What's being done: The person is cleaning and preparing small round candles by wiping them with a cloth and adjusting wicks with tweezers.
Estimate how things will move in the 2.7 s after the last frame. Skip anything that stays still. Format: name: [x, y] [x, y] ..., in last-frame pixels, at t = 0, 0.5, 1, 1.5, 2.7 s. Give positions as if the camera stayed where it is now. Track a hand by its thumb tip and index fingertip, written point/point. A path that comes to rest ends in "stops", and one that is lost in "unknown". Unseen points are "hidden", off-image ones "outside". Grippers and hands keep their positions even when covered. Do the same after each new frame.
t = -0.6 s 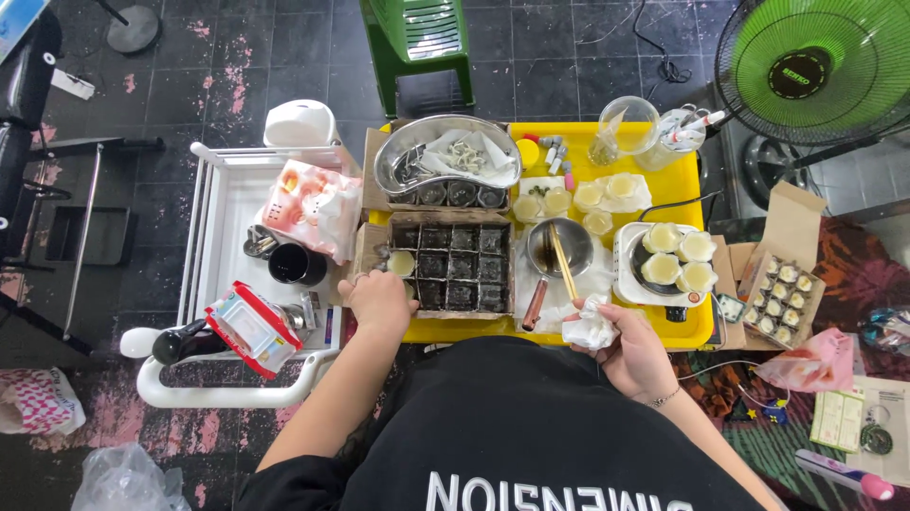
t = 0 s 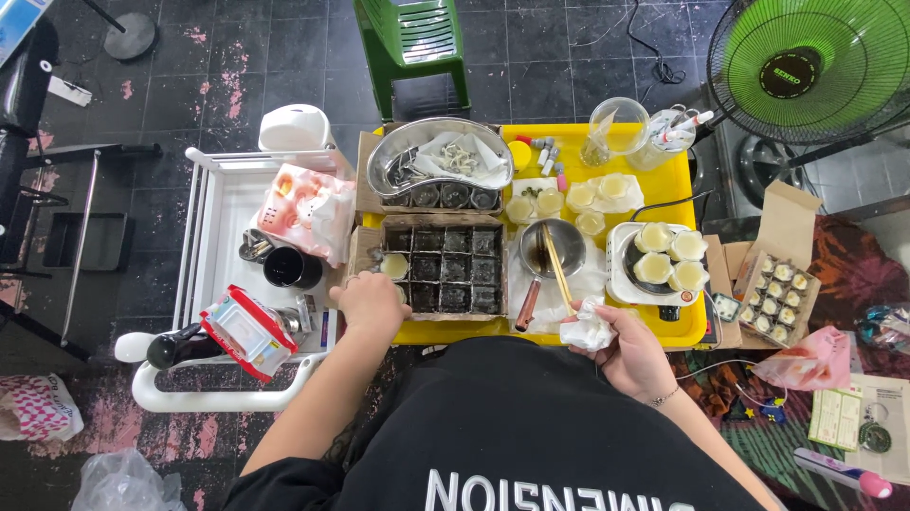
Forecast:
crumpled white wiping cloth: [586, 329] [557, 290] [568, 290] [576, 302] [566, 309]
small yellow candle in glass jar: hidden [462, 273] [547, 291] [542, 256] [555, 265]
left hand: [410, 316]/[378, 291] [463, 292]/[442, 257] [560, 322]/[544, 283] [550, 283]/[534, 244] [566, 297]/[556, 248]
right hand: [606, 307]/[577, 305] [585, 277]/[553, 261] [573, 286]/[542, 280] [605, 289]/[577, 262] [558, 317]/[582, 257]

